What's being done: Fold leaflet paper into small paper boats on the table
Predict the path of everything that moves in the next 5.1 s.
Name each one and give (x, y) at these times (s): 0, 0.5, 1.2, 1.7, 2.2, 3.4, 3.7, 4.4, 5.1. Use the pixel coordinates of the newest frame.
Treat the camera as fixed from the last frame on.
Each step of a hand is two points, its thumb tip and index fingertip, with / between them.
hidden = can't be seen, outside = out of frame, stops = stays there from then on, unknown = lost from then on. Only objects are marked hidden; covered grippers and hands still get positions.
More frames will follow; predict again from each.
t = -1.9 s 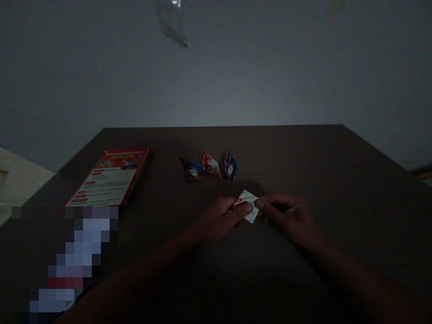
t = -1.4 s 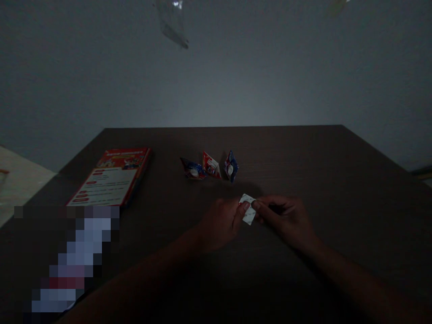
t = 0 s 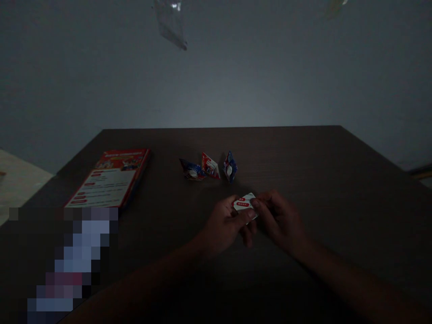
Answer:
red and white folded leaflet boat: (246, 206) (250, 205) (248, 218) (248, 218) (249, 218) (250, 216) (251, 216) (249, 209) (248, 200)
left hand: (259, 212)/(253, 209) (249, 205)/(247, 210) (247, 210)/(245, 216) (247, 208)/(247, 216) (247, 208)/(251, 211) (244, 205)/(250, 207) (244, 204)/(248, 206) (237, 197)/(238, 199) (226, 192)/(225, 195)
right hand: (255, 205)/(255, 208) (256, 203)/(255, 199) (252, 207)/(249, 213) (253, 208)/(251, 214) (253, 207)/(251, 212) (257, 203)/(254, 207) (258, 202)/(256, 205) (263, 197)/(260, 200) (272, 193)/(271, 195)

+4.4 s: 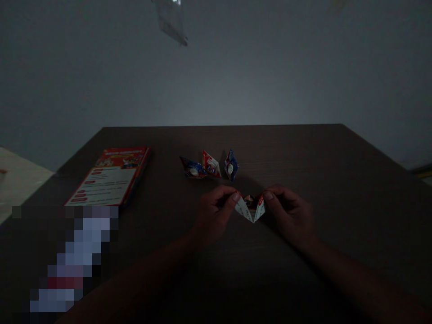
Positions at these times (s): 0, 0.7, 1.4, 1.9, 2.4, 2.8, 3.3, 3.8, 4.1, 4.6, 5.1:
red and white folded leaflet boat: (251, 208) (250, 199) (250, 192) (243, 193) (242, 195) (243, 193) (231, 197) (232, 196) (231, 197) (245, 194) (245, 198)
left hand: (239, 196)/(240, 198) (227, 190)/(226, 193) (218, 185)/(220, 190) (220, 187)/(218, 192) (220, 189)/(220, 193) (221, 191)/(221, 188) (226, 193)/(226, 183) (226, 193)/(224, 182) (225, 193)/(222, 182) (231, 197)/(233, 176) (227, 195)/(230, 195)
right hand: (265, 195)/(262, 199) (274, 191)/(273, 194) (282, 188)/(282, 192) (267, 186)/(268, 193) (264, 188)/(264, 195) (270, 197)/(267, 196) (255, 215)/(250, 213) (256, 216)/(249, 212) (255, 216)/(249, 211) (267, 194)/(265, 196) (267, 192)/(267, 194)

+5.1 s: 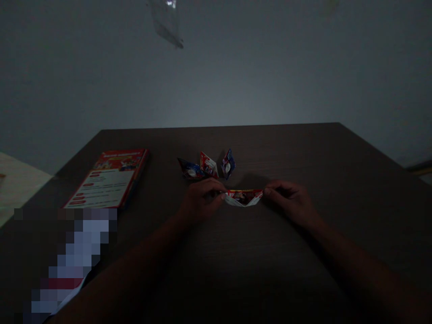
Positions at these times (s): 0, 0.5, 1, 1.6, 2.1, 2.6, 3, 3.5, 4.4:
red and white folded leaflet boat: (242, 197) (242, 194) (239, 197) (243, 193) (241, 199) (239, 200) (240, 200) (238, 202) (239, 207)
left hand: (225, 195)/(228, 195) (222, 190)/(221, 188) (220, 194)/(220, 194) (214, 197)/(218, 196) (238, 206)/(245, 195) (236, 203)/(239, 195) (236, 203)/(238, 197) (239, 207)/(244, 200) (242, 213)/(243, 211)
right hand: (264, 191)/(264, 193) (266, 187)/(267, 191) (262, 190)/(263, 195) (259, 192)/(261, 196) (258, 193)/(259, 198) (257, 193)/(260, 198) (253, 206)/(247, 193) (252, 208)/(245, 202) (254, 213)/(245, 209)

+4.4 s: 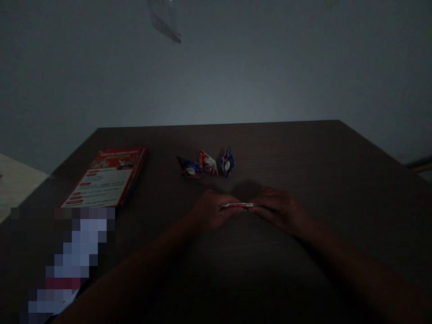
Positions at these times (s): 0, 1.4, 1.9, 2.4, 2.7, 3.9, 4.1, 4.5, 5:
left hand: (241, 212)/(243, 209) (243, 208)/(246, 207) (243, 207)/(244, 209) (241, 201)/(233, 215) (244, 204)/(241, 212) (242, 210)/(243, 203) (242, 211)/(243, 202) (241, 210)/(243, 206) (242, 213)/(245, 204)

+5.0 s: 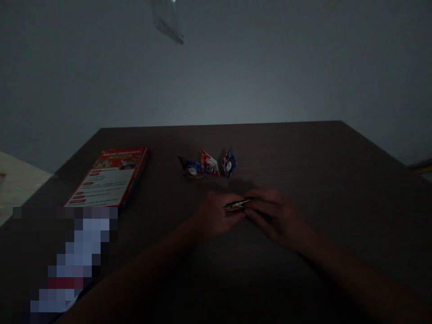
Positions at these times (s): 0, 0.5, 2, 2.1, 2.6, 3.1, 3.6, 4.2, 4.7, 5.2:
red and white folded leaflet boat: (238, 203) (242, 194) (238, 204) (240, 202) (251, 204) (253, 200) (244, 192) (253, 191) (251, 198) (251, 202)
left hand: (244, 214)/(247, 205) (232, 191)/(238, 194) (242, 212)/(247, 211) (243, 209)/(247, 206) (251, 208)/(254, 196) (250, 206)/(245, 197) (244, 202)/(237, 193) (256, 219)/(248, 197) (242, 197)/(257, 199) (244, 196)/(257, 194)
right hand: (250, 213)/(241, 209) (253, 204)/(245, 202) (248, 223)/(241, 210) (249, 221)/(244, 208) (259, 212)/(254, 205) (253, 204)/(249, 196) (255, 202)/(261, 202) (257, 201)/(253, 190) (255, 207)/(245, 197) (257, 207)/(244, 204)

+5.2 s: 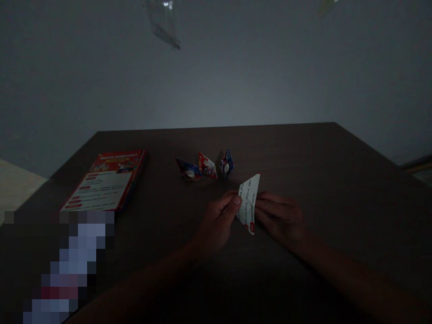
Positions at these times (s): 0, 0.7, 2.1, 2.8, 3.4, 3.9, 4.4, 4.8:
red and white folded leaflet boat: (248, 203) (249, 203) (227, 206) (225, 197) (244, 175) (244, 164) stops
left hand: (241, 198)/(253, 196) (241, 197)/(245, 200) (221, 183)/(236, 188) (211, 179)/(235, 184) (237, 192)/(241, 201) (239, 199)/(238, 209) (237, 199)/(236, 209) (236, 208)/(231, 215)
right hand: (254, 209)/(241, 206) (253, 209)/(241, 211) (246, 221)/(244, 214) (242, 226)/(239, 224) (255, 200)/(255, 202) (249, 177)/(250, 179) (248, 180)/(252, 176) (236, 198)/(243, 203)

